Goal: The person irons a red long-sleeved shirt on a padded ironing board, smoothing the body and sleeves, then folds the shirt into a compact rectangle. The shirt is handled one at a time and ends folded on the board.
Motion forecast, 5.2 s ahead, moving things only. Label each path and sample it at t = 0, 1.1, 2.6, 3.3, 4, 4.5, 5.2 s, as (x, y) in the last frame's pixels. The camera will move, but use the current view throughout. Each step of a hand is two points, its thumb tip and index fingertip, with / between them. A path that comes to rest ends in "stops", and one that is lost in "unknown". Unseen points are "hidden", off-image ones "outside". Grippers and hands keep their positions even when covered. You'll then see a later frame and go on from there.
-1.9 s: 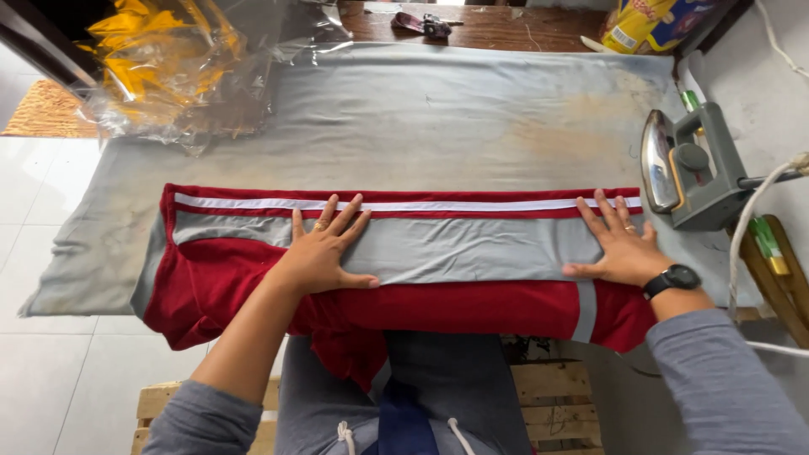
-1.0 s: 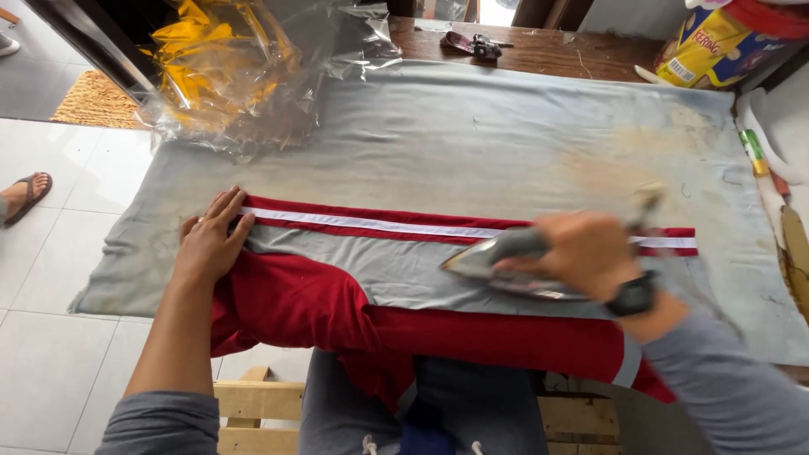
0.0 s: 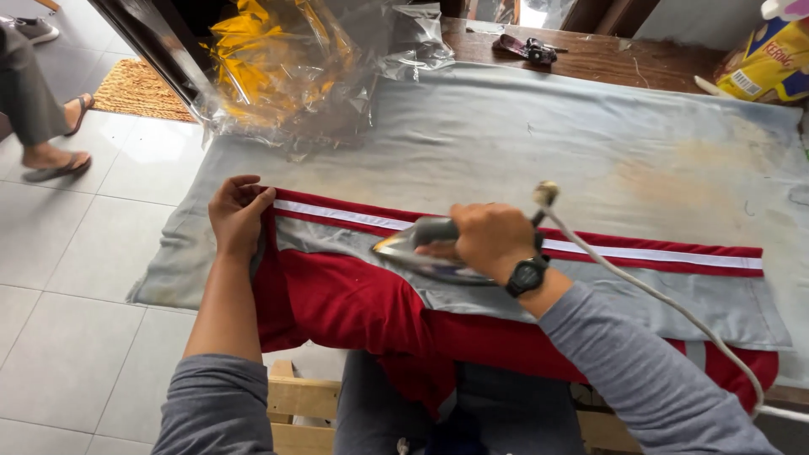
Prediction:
red long-sleeved shirt with grey trim: (461, 303) (463, 305) (492, 292) (493, 298) (499, 302) (504, 299) (504, 307)
grey electric iron: (445, 250) (407, 248) (649, 289) (696, 292) (695, 292) outside outside
left hand: (275, 192)/(260, 181) (271, 195)/(258, 188) (450, 314)/(464, 233) (449, 315)/(465, 230) (449, 316)/(468, 230) (451, 309)/(469, 230) (298, 258)/(295, 223)
right hand: (422, 252)/(462, 229) (376, 250)/(412, 223) (600, 297)/(630, 261) (633, 285)/(673, 262) (654, 297)/(684, 269) (768, 221)/outside (426, 432)/(414, 385)

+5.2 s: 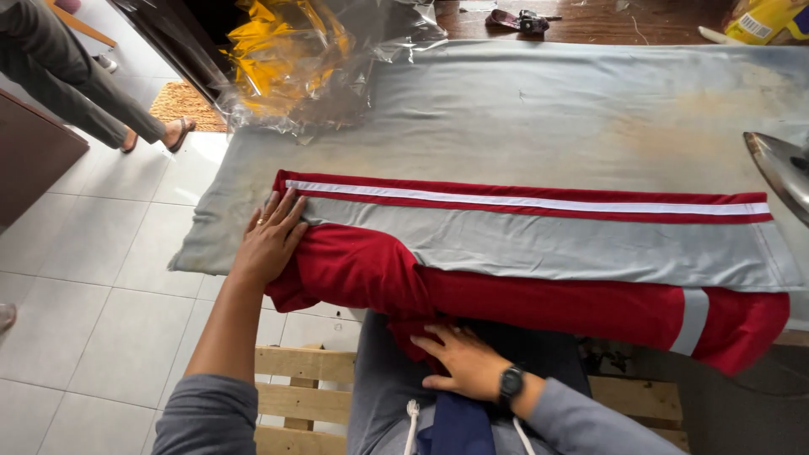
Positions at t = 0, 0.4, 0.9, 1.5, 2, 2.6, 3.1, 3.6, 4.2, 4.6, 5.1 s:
left hand: (305, 227)/(303, 197) (366, 237)/(372, 241) (340, 213)/(326, 214) (348, 184)/(342, 191) (361, 182)/(345, 182) (365, 178)/(351, 167) (446, 284)/(452, 262) (450, 275)/(454, 268) (353, 227)/(347, 214) (325, 179)/(314, 171) (311, 178)/(303, 177)
right hand: (429, 384)/(417, 341) (424, 367)/(406, 367) (636, 240)/(621, 233) (671, 231)/(695, 212) (690, 230)/(708, 199) (691, 235)/(696, 212) (720, 220)/(707, 210) (462, 229)/(455, 205) (411, 315)/(403, 250) (419, 297)/(400, 282) (407, 311)/(400, 298)

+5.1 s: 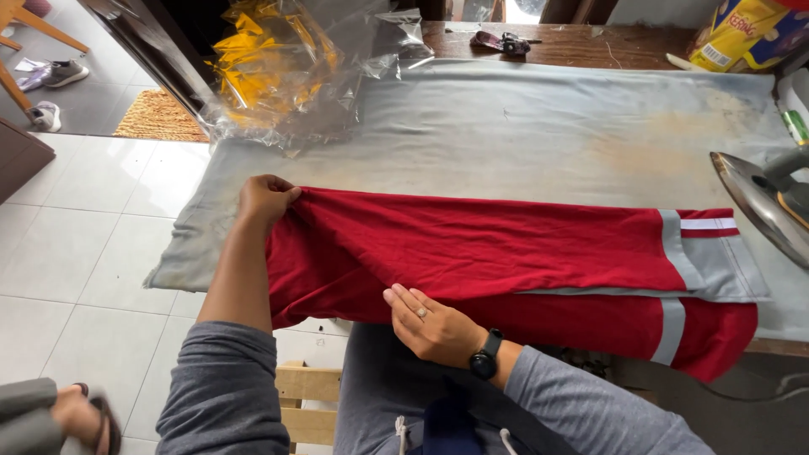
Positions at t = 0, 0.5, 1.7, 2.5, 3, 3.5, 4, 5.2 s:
red long-sleeved shirt with grey trim: (493, 265) (465, 268) (480, 261) (472, 262) (484, 260) (486, 261) (473, 276) (469, 272)
grey electric iron: (767, 202) (767, 202) (767, 202) (767, 202) (767, 202) (771, 201) (496, 242) (374, 208)
left hand: (298, 191)/(290, 189) (425, 249)/(416, 212) (451, 310)/(509, 297) (545, 300)/(578, 284) (494, 310)/(529, 285) (421, 309)/(434, 298) (420, 310)/(429, 304) (298, 200)/(297, 198)
right hand: (399, 327)/(392, 312) (461, 250)/(465, 216) (649, 238)/(666, 211) (617, 240)/(633, 208) (629, 262)/(658, 188) (769, 169)/(808, 156) (466, 248)/(493, 217) (354, 214)/(384, 191)

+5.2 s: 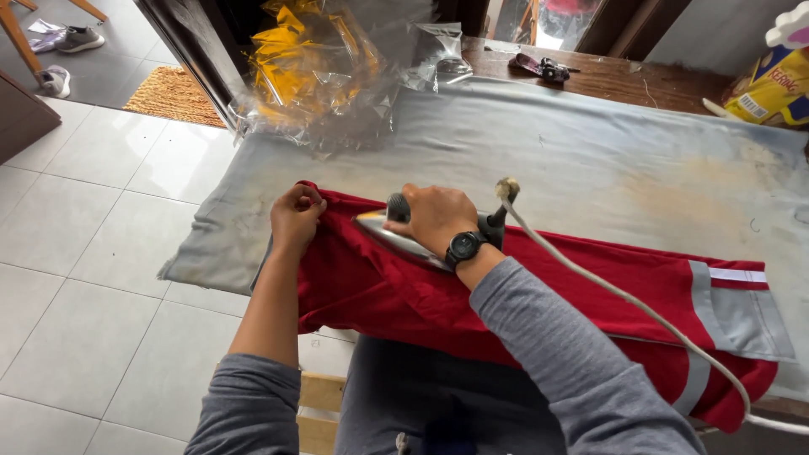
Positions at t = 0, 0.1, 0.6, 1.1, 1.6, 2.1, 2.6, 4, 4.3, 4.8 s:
red long-sleeved shirt with grey trim: (487, 297) (473, 300) (483, 297) (489, 312) (498, 292) (500, 303) (498, 294) (501, 293) stops
grey electric iron: (423, 234) (416, 239) (449, 234) (434, 266) (494, 298) (522, 270) (546, 268) (763, 288) (788, 275) (802, 277)
left hand: (322, 204)/(321, 202) (321, 205)/(328, 198) (347, 237)/(314, 186) (340, 235)/(313, 189) (345, 221)/(331, 187) (423, 251)/(417, 221) (428, 253)/(416, 218) (426, 307)/(415, 217) (419, 280)/(410, 218) (324, 218)/(320, 203)
right hand: (385, 229)/(417, 208) (385, 245)/(409, 216) (411, 219)/(445, 202) (404, 276)/(427, 240) (475, 320)/(481, 280) (502, 281)/(521, 242) (527, 281)/(552, 244) (751, 250)/outside (801, 251)/outside (703, 269)/(699, 266)

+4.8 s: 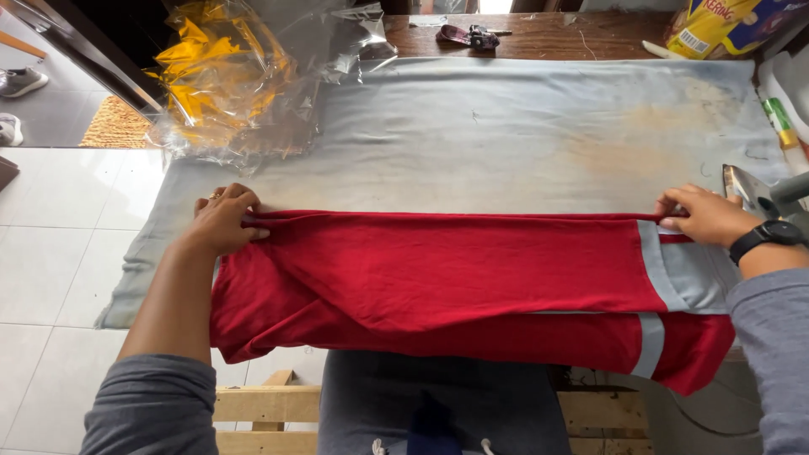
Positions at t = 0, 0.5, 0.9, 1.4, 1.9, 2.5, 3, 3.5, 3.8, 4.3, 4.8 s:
red long-sleeved shirt with grey trim: (461, 284) (456, 251) (445, 247) (446, 250) (452, 257) (459, 254) (456, 253) (451, 249) (445, 248) (437, 247) (439, 251)
grey electric iron: (765, 196) (765, 196) (765, 196) (765, 196) (765, 196) (765, 196) (765, 196) (765, 196) (765, 196) (765, 196) (774, 218)
left hand: (264, 234)/(258, 218) (251, 176)/(240, 160) (252, 185)/(231, 142) (262, 211)/(244, 178) (215, 343)/(202, 306) (212, 319)/(211, 311) (363, 274)/(358, 258) (405, 266)/(386, 241) (402, 269)/(376, 241) (397, 271)/(376, 248) (392, 271)/(379, 251)
right hand: (663, 221)/(660, 218) (686, 163)/(676, 168) (669, 167)/(660, 144) (607, 230)/(631, 194) (636, 278)/(655, 247) (641, 280)/(659, 248) (633, 283)/(650, 251) (633, 283)/(650, 251) (631, 277)/(650, 249) (621, 287)/(637, 258) outside

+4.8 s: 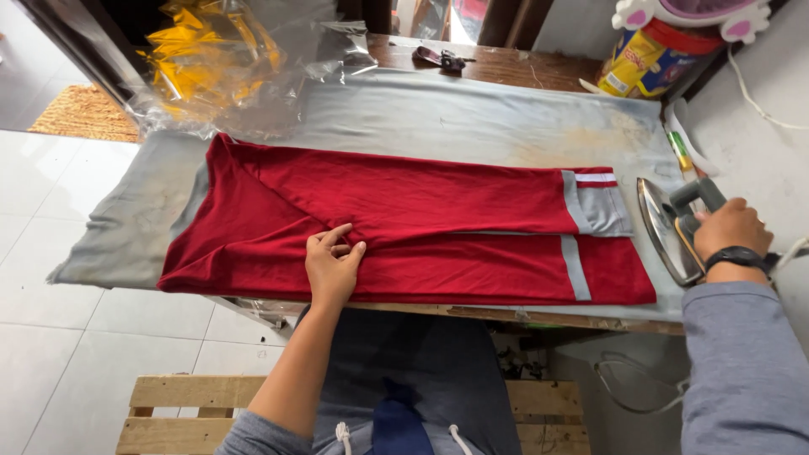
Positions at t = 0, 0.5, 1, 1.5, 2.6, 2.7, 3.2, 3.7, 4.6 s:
red long-sleeved shirt with grey trim: (404, 227) (401, 227) (395, 230) (401, 230) (424, 228) (422, 225) (412, 218) (397, 218) (408, 229)
grey electric iron: (680, 230) (512, 281) (535, 270) (494, 276) (324, 250) (318, 266) (391, 286) (407, 234) (407, 201)
left hand: (361, 243)/(350, 224) (361, 245)/(347, 225) (361, 246)/(348, 226) (306, 251)/(299, 228) (186, 263)/(182, 252) (186, 261)/(182, 251) (184, 261)/(179, 241) (297, 234)/(298, 220) (339, 236)/(313, 225)
right hand: (703, 212)/(733, 214) (489, 283)/(528, 260) (512, 274)/(554, 254) (468, 278)/(509, 259) (284, 250)/(325, 228) (282, 272)/(322, 241) (353, 289)/(397, 254) (388, 242)/(415, 209) (382, 198)/(418, 175)

